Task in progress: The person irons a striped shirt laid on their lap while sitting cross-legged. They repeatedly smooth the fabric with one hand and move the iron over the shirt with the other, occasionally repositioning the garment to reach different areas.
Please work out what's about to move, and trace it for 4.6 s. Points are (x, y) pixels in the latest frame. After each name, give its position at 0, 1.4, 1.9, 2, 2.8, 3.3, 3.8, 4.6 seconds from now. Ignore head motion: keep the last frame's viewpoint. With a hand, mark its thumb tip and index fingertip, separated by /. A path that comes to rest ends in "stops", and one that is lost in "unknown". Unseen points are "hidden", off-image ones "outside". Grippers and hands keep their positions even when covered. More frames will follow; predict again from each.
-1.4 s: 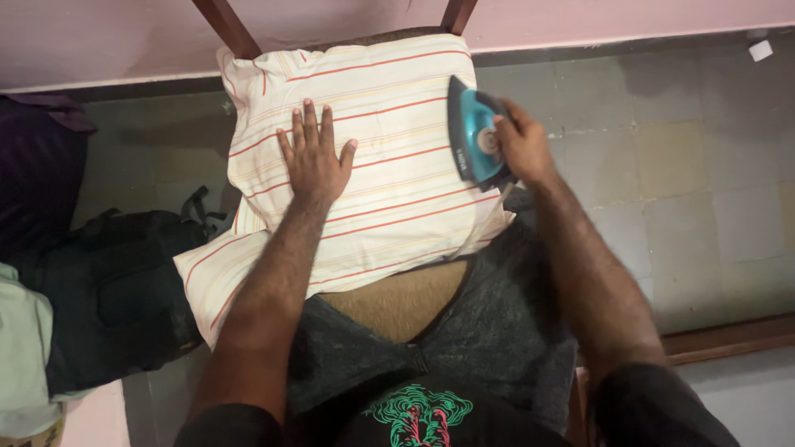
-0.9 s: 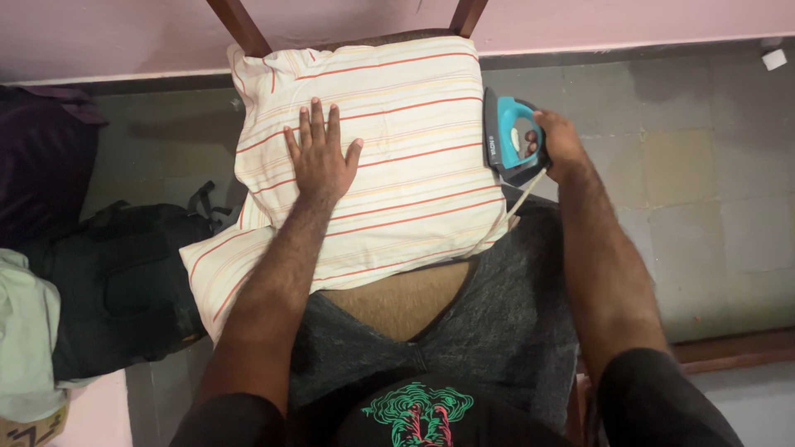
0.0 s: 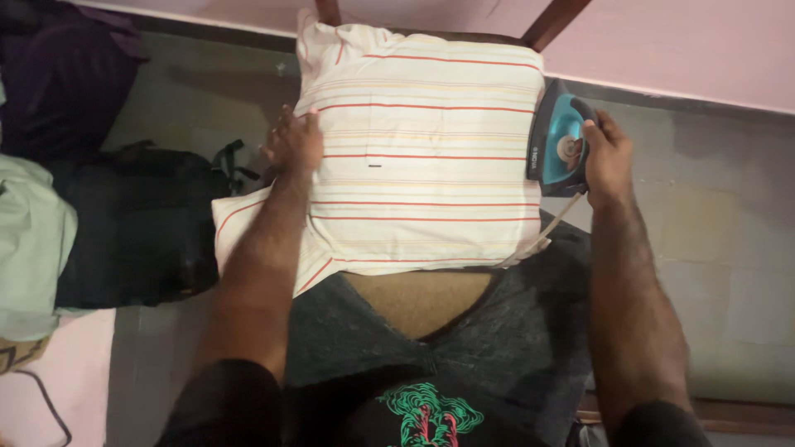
teal and black clothes iron: (559, 140) (324, 150) (326, 131) (322, 120) (327, 120) (335, 121) (339, 125) (330, 114)
white shirt with red stripes: (404, 159) (413, 156) (419, 152) (419, 152) (420, 151) (425, 153) stops
left hand: (316, 113)/(288, 109) (310, 121)/(304, 129) stops
right hand: (584, 122)/(576, 111) (318, 147)/(314, 116) (314, 129)/(318, 94) (310, 122)/(315, 88) (315, 129)/(320, 94) (326, 121)/(335, 89) (333, 122)/(335, 92) (323, 116)/(326, 83)

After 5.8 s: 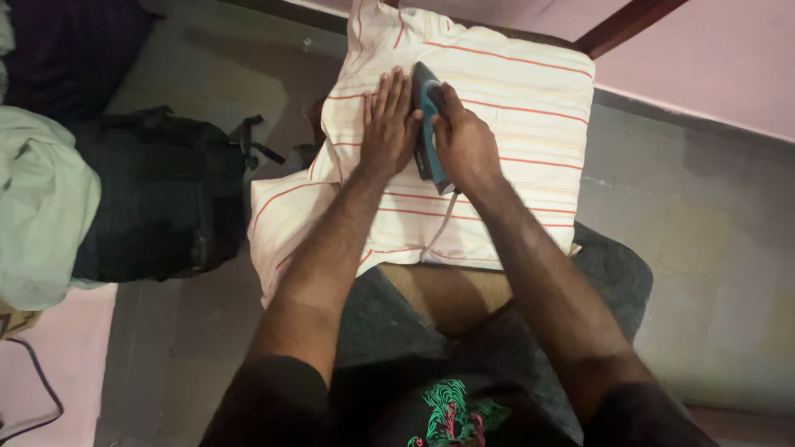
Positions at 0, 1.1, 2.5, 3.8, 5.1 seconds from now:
teal and black clothes iron: (431, 128) (444, 141) (477, 70) (506, 79) (521, 106)
left hand: (419, 111)/(405, 74) (420, 107)/(400, 75) (443, 130)/(441, 91) stops
right hand: (437, 119)/(447, 83) (451, 132)/(451, 106) (491, 35)/(496, 30) (521, 56)/(530, 47) (546, 79)/(562, 56)

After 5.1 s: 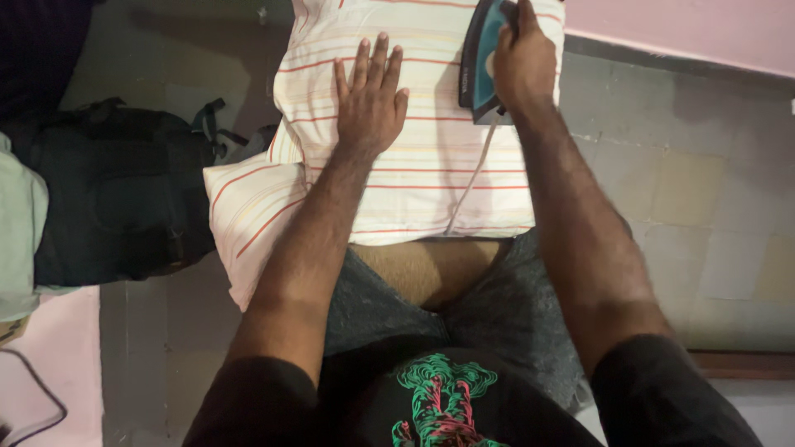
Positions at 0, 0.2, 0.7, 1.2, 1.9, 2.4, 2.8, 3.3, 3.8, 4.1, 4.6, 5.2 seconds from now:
teal and black clothes iron: (487, 60) (484, 50) (498, 26) (509, 92) (536, 35) (555, 88) (572, 97) (538, 119) (430, 104) (495, 102) (560, 121) (415, 143)
left hand: (406, 90)/(397, 46) (405, 91)/(396, 46) (407, 92)/(397, 47) (403, 90)/(396, 47) (409, 91)/(395, 48) (406, 91)/(393, 47) (405, 93)/(395, 48) (399, 96)/(371, 51) (379, 121)/(355, 80) (377, 121)/(354, 80) (380, 132)/(342, 96) (354, 134)/(347, 104)
right hand: (509, 26)/outside (507, 11)/(515, 0) outside (527, 75)/(543, 46) outside (580, 68)/(583, 46) (600, 76)/(598, 63) (562, 109)/(573, 83) (434, 88)/(441, 52) (510, 85)/(523, 55) (593, 98)/(604, 82) (427, 133)/(431, 100)

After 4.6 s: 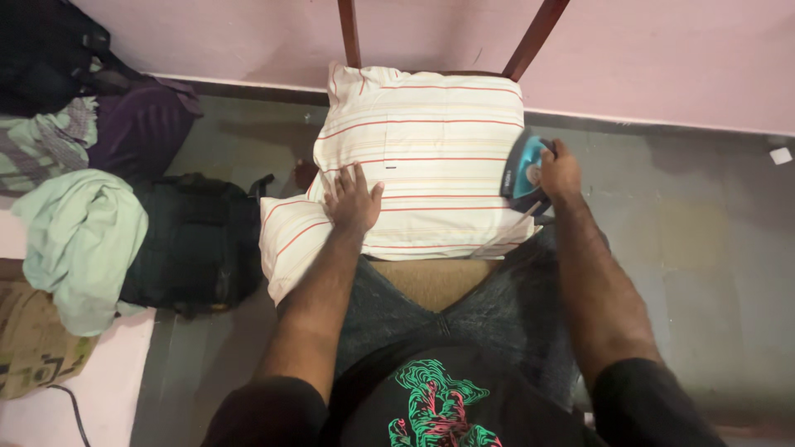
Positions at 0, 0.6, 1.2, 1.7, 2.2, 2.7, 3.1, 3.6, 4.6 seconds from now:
teal and black clothes iron: (525, 171) (403, 180) (437, 150) (488, 159) (518, 170) (400, 195) (444, 169) (448, 172) (412, 136)
left hand: (382, 185)/(355, 162) (364, 189)/(359, 169) (375, 196)/(361, 172) (383, 198)/(361, 172) (387, 200)/(360, 172) (366, 201)/(361, 186) (370, 202)/(361, 185) (370, 203)/(360, 186) (404, 208)/(383, 175)
right hand: (545, 151)/(553, 141) (410, 170)/(412, 150) (437, 132)/(450, 120) (499, 140)/(511, 133) (529, 149)/(539, 140) (401, 189)/(408, 174) (446, 152)/(460, 149) (449, 160)/(459, 151) (409, 124)/(427, 114)

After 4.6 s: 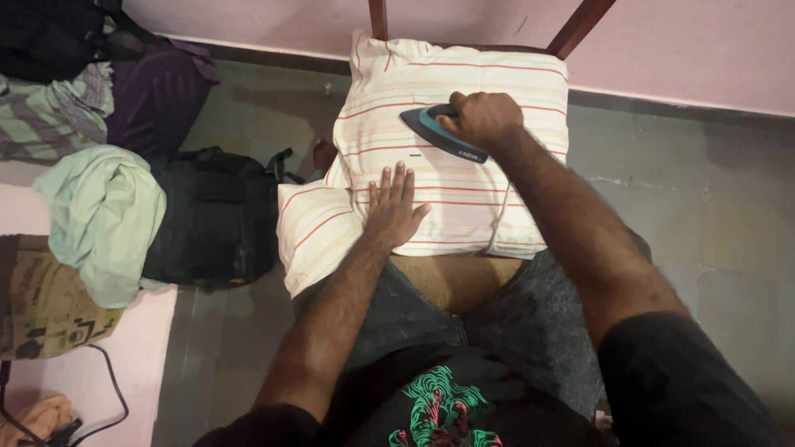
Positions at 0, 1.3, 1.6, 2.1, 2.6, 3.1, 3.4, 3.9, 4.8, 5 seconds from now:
teal and black clothes iron: (442, 132) (443, 129) (443, 138) (452, 122) (445, 139) (446, 132) (439, 148) (437, 150) (444, 135) (447, 134)
left hand: (429, 207)/(409, 170) (429, 208)/(409, 171) (429, 208)/(409, 171) (429, 208)/(409, 171) (429, 208)/(410, 171) (424, 201)/(410, 170) (382, 144)/(380, 142) (371, 110)/(352, 110) (409, 142)/(395, 109) (438, 150)/(417, 111)
right hand: (440, 120)/(461, 108) (443, 114)/(464, 105) (442, 130)/(460, 117) (452, 100)/(476, 101) (442, 129)/(460, 116) (445, 116)/(466, 109) (441, 148)/(456, 134) (439, 152)/(455, 138) (443, 122)/(465, 116) (448, 121)/(467, 116)

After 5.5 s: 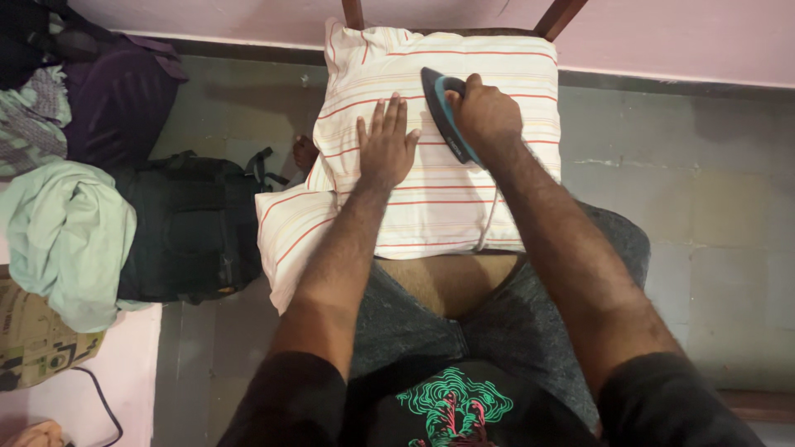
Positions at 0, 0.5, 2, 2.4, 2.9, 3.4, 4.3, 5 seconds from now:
teal and black clothes iron: (448, 114) (445, 134) (459, 123) (457, 122) (445, 145) (457, 132) (457, 141) (468, 128)
left hand: (419, 133)/(402, 100) (403, 127)/(402, 95) (417, 104)/(401, 98) (422, 103)/(398, 91) (419, 104)/(366, 56) (416, 100)/(373, 59) (425, 150)/(414, 96) (423, 154)/(413, 96)
right hand: (448, 92)/(473, 94) (447, 123)/(468, 113) (463, 105)/(487, 109) (462, 105)/(484, 107) (452, 145)/(470, 133) (460, 119)/(483, 119) (461, 132)/(480, 124) (469, 111)/(492, 112)

